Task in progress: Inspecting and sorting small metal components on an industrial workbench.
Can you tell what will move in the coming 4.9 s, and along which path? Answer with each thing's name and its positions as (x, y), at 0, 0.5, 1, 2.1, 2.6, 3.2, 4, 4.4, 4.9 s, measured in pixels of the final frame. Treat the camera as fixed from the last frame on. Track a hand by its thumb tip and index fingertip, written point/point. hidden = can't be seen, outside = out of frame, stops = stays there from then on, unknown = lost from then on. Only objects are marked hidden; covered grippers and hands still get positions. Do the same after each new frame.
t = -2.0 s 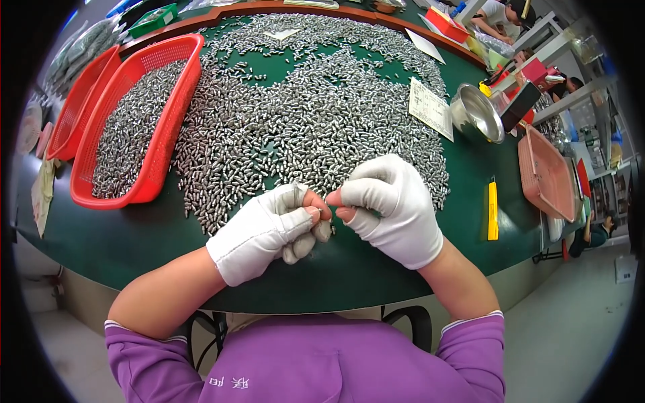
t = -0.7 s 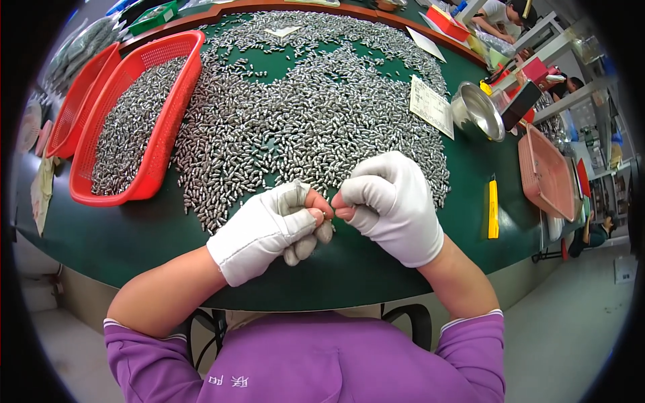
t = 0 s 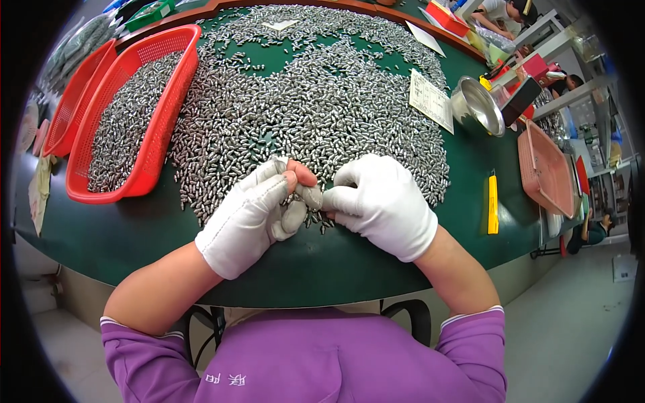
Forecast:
left hand: (292, 167)/(307, 178) (331, 212)/(323, 209) (308, 191)/(317, 200) (321, 197)/(319, 211) (308, 187)/(309, 182) (324, 215)/(325, 210) (297, 181)/(306, 175) (322, 213)/(326, 201) (317, 203)/(315, 206)
right hand: (336, 214)/(337, 205) (336, 217)/(346, 203) (349, 214)/(353, 196) (338, 217)/(340, 204) (339, 227)/(338, 220) (333, 219)/(332, 207) (336, 235)/(330, 228) (335, 217)/(337, 210) (336, 217)/(332, 211)

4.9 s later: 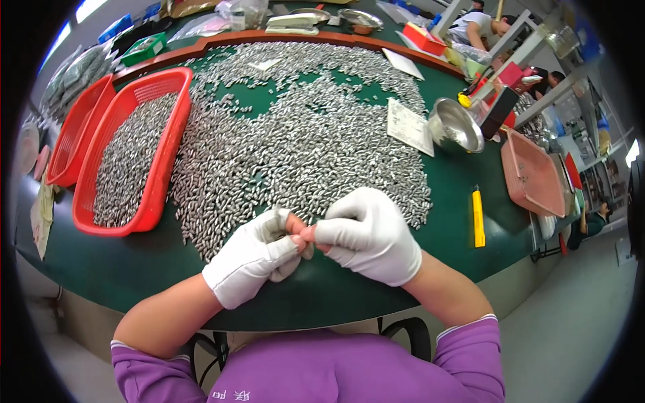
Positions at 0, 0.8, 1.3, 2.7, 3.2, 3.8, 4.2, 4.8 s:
yellow utility knife: (478, 217) (478, 217) (478, 217) (478, 217) (482, 210) (348, 301) (337, 300) (350, 294)
left hand: (302, 235)/(301, 237) (276, 220)/(278, 226) (110, 127)/(113, 129) (300, 286)/(303, 287) (305, 285)/(313, 281) (297, 285)/(302, 285) (298, 285)/(302, 286) (302, 284)/(307, 283)
right hand: (320, 246)/(314, 241) (313, 229)/(314, 218) (409, 193)/(414, 177) (482, 297)/(489, 297) (483, 227)/(487, 226) (363, 334)/(357, 298) (360, 334)/(346, 301) (376, 324)/(366, 289)

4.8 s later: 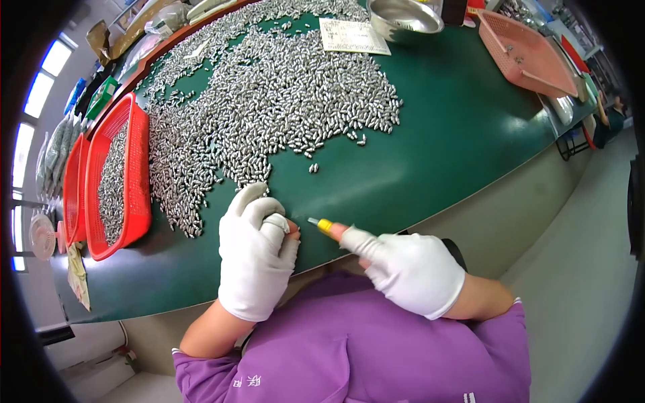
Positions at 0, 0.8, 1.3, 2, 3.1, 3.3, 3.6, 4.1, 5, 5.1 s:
yellow utility knife: (328, 228) (466, 93) stops
left hand: (282, 231)/(278, 228) (200, 164)/(207, 160) (211, 178)/(217, 169) (212, 174)/(230, 177) (252, 191)/(263, 200) (249, 186)/(260, 196) (239, 181)/(247, 185) (235, 188)/(245, 185) (252, 194)/(259, 198) (250, 191)/(258, 196)
right hand: (374, 256)/(345, 218) (296, 181)/(282, 169) (287, 132)/(281, 126) (294, 167)/(289, 162) (270, 190)/(265, 180) (270, 188)/(267, 181) (281, 136)/(277, 128) (292, 167)/(289, 157) (265, 194)/(256, 180) (265, 188)/(255, 174)

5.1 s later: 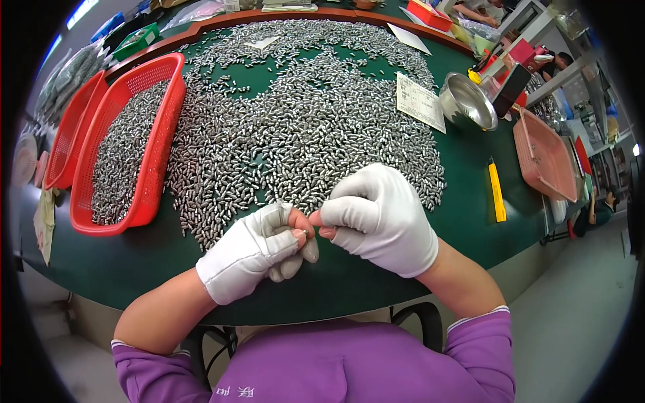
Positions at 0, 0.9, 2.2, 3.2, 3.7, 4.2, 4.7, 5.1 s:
yellow utility knife: (497, 190) (497, 190) (495, 203) (352, 289) (352, 292) (374, 282) (485, 192) (485, 192)
small silver metal component: (304, 233) (272, 206) hidden (326, 275) (328, 276) (327, 276) hidden hidden
left hand: (305, 230)/(306, 235) (262, 191)/(267, 202) (296, 274)/(298, 275) (311, 278)/(316, 273) (312, 280)/(314, 282) (311, 278)/(315, 277) (295, 219)/(307, 214) (243, 162)/(259, 169)
right hand: (324, 234)/(324, 220) (330, 221)/(328, 212) (495, 226)/(495, 210) (373, 323)/(362, 289) (372, 325)/(358, 292) (393, 309)/(386, 275) (447, 221)/(449, 206) (348, 210)/(348, 207)

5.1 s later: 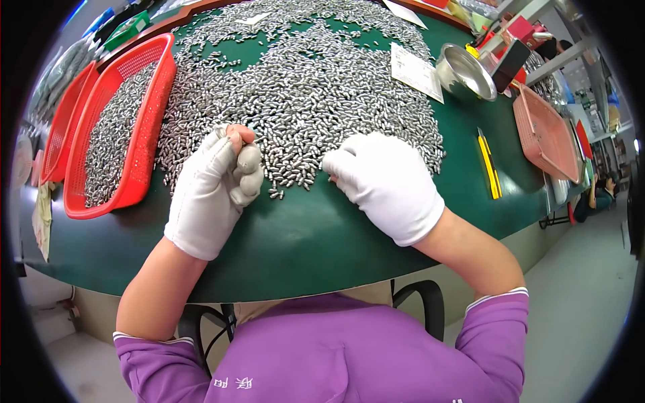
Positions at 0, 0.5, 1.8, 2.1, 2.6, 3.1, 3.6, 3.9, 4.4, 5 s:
small silver metal component: hidden hidden hidden hidden hidden hidden hidden hidden (312, 205) (295, 202)
left hand: (232, 128)/(248, 136) (239, 145)/(255, 151) (252, 154)/(266, 155) (248, 152)/(262, 151) (245, 145)/(259, 144) (257, 154)/(267, 151) (269, 180)/(269, 169) (309, 205)/(314, 189) (309, 204)/(306, 204) (298, 210)/(295, 206)
right hand: (343, 177)/(343, 174) (340, 165)/(335, 151) (339, 184)/(330, 181) (334, 195)/(326, 194) (396, 252)/(381, 242) (460, 221)/(470, 212) (345, 180)/(346, 176) (323, 208)/(324, 195) (325, 207)/(320, 197) (379, 142)/(378, 121)

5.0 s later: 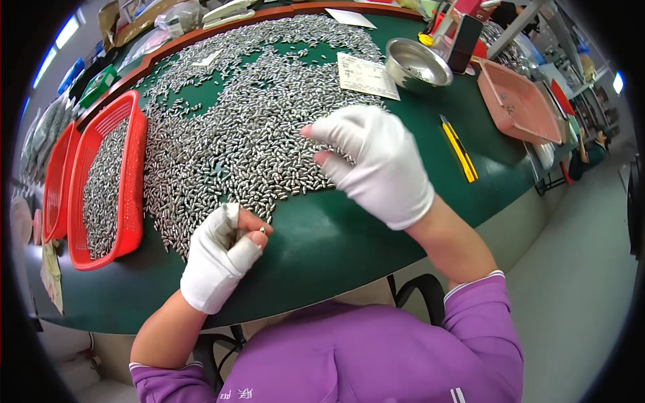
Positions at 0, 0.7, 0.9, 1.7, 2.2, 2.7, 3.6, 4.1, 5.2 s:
yellow utility knife: (459, 149) (459, 172) (384, 258) (326, 273) (322, 269) (475, 164) (453, 157) stops
small silver metal component: (263, 230) (292, 249) (292, 251) (298, 258) (297, 258) hidden hidden hidden hidden
left hand: (266, 236)/(264, 233) (286, 258)/(284, 253) (285, 257)/(284, 251) (292, 264)/(286, 264) (289, 265)/(285, 264) (239, 213)/(239, 216) (243, 211)/(255, 212) (287, 231)/(292, 227) (269, 227)/(284, 228)
right hand: (326, 158)/(318, 140) (458, 197)/(462, 182) (398, 279)/(395, 238) (359, 304)/(339, 263) (366, 299)/(339, 264) (478, 193)/(480, 161) (326, 191)/(325, 184) (295, 229)/(299, 218) (420, 63)/(424, 66)

